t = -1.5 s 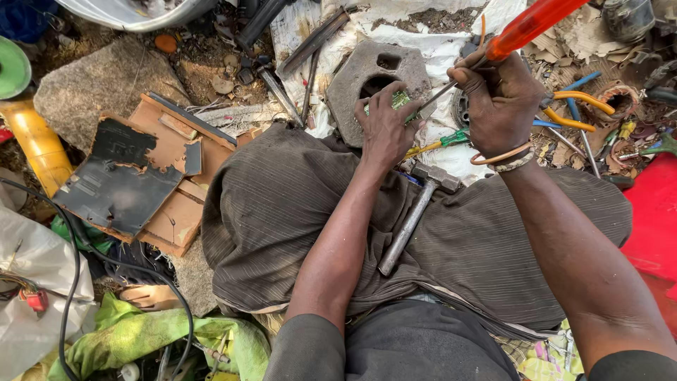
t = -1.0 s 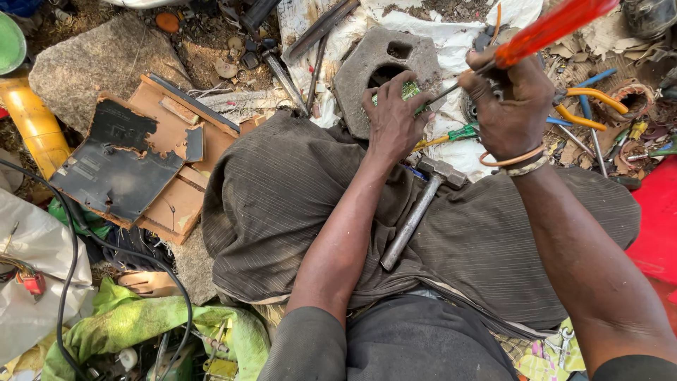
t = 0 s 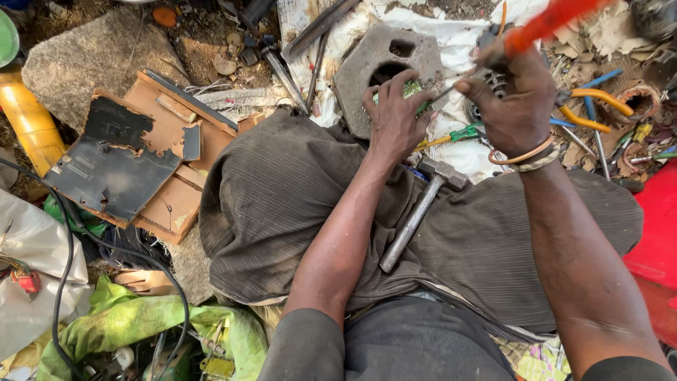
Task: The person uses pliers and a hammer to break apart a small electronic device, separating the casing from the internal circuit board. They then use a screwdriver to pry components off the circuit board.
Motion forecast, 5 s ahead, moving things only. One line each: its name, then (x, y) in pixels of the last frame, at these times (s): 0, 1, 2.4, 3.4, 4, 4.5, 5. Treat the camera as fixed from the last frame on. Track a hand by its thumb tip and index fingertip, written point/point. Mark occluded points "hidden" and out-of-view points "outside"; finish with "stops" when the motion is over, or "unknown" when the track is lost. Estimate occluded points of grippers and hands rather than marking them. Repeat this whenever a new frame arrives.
red-handled screwdriver: (508, 47) (463, 68) (526, 105) (517, 113) (520, 109) (522, 103) (544, 86)
green circuit board with heat sink: (409, 95) (385, 106) (395, 94) stops
left hand: (437, 115)/(434, 95) (147, 330)/(135, 325) (410, 107)/(377, 97) (422, 117)/(378, 82) (421, 115)/(379, 87) (423, 115)/(380, 85) (423, 114)/(384, 87)
right hand: (469, 74)/(479, 59) (456, 98)/(460, 127) (557, 120)/(606, 91) (556, 132)/(588, 94) (564, 127)/(561, 107) (568, 124)/(565, 103) (597, 92)/(574, 90)

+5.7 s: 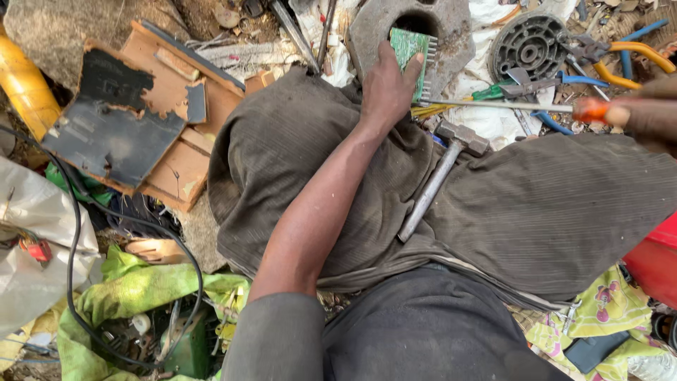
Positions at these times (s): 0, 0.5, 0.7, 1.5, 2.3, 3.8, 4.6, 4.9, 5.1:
red-handled screwdriver: (571, 109) (561, 118) (561, 122) (564, 125) (552, 90) (554, 92) (565, 48) (550, 64) (553, 53)
green circuit board with heat sink: (413, 61) (413, 57) (410, 54) (414, 67) (408, 53) (410, 53) (400, 65) (399, 65) (401, 57)
left hand: (420, 55)/(394, 52) (420, 55)/(389, 50) (421, 54)/(392, 52) (421, 60)/(393, 53) (419, 59)/(390, 49) (417, 53)/(389, 45) (413, 52)/(376, 37) (395, 68)/(366, 19) (397, 93)/(409, 38)
right hand: (613, 115)/(612, 111) (572, 120)/(578, 102) (569, 131)/(579, 114) (588, 118)/(587, 90) (582, 102)/(567, 81) (583, 112)/(566, 83) (665, 10)/(648, 12) (589, 64)/(622, 29) (518, 61)/(556, 41)

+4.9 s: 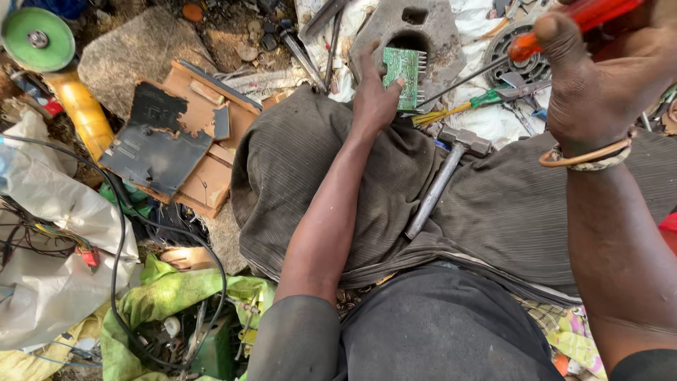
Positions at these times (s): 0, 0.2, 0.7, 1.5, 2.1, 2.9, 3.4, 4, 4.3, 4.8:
red-handled screwdriver: (518, 50) (526, 41) (507, 62) (501, 61) (486, 62) hidden hidden hidden hidden hidden
green circuit board with heat sink: (403, 76) (403, 68) (400, 71) (405, 69) (402, 67) (422, 105) (455, 115) (485, 134) (486, 129) (494, 130)
left hand: (399, 79)/(370, 39) (403, 101)/(409, 51) (403, 113)/(416, 94) (419, 113)/(417, 96) (423, 105)/(414, 99) (348, 184)/(347, 177) (186, 318)/(162, 319) (513, 117)/(470, 101) (513, 117)/(441, 92) (478, 91)/(478, 109)
right hand: (551, 44)/(577, 11) (493, 52)/(529, 31) (476, 69)/(497, 49) (467, 77)/(472, 54) (487, 91)/(481, 84) (448, 110)/(438, 85) (489, 107)/(471, 89) (557, 98)/(506, 118) (553, 93)/(505, 116) (548, 92)/(501, 97)

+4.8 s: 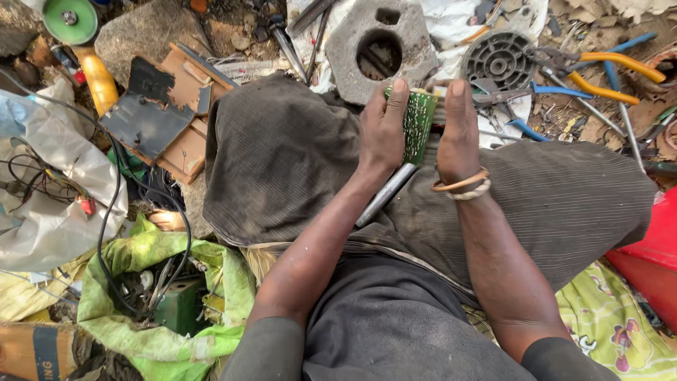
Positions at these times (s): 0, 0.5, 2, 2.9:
green circuit board with heat sink: (421, 124) (431, 129) (417, 66) (396, 70)
left hand: (398, 84)/(409, 105) (408, 81)/(432, 96) (287, 279)/(281, 276) (389, 99)/(387, 57)
right hand: (465, 89)/(434, 95) (479, 105)/(436, 86) (406, 80)/(431, 39) (381, 179)/(420, 151)

